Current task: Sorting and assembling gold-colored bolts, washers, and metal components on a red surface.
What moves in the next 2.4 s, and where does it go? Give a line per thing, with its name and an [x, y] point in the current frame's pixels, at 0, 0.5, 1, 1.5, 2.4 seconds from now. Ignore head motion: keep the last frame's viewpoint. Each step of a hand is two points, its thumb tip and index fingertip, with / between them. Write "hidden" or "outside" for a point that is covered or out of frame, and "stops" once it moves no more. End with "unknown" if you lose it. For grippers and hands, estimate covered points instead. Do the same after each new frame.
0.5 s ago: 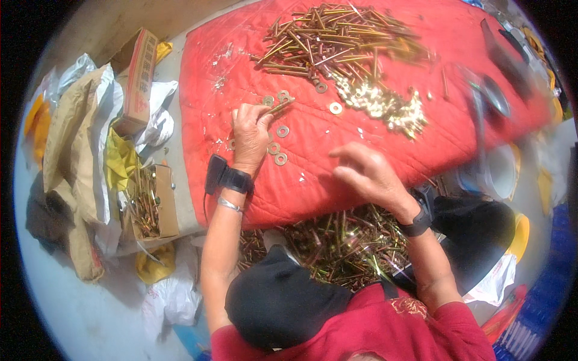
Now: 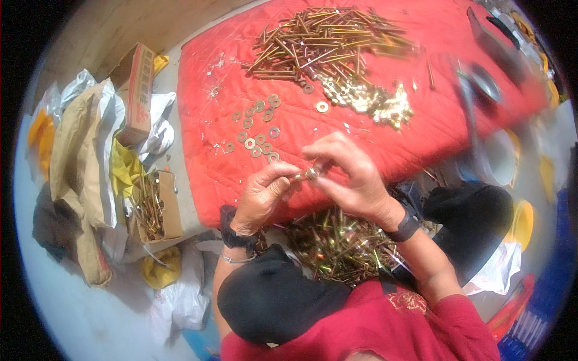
gold bolt with washer: [297, 177] [316, 188] hidden hidden hidden
left hand: [286, 177]/[298, 172] [306, 197]/[313, 189] [219, 270]/[221, 267] [266, 258]/[246, 269] [266, 249]/[258, 262]
right hand: [314, 178]/[307, 154] [332, 186]/[317, 182] [358, 145]/[354, 134] [362, 132]/[362, 129] [367, 127]/[369, 121]

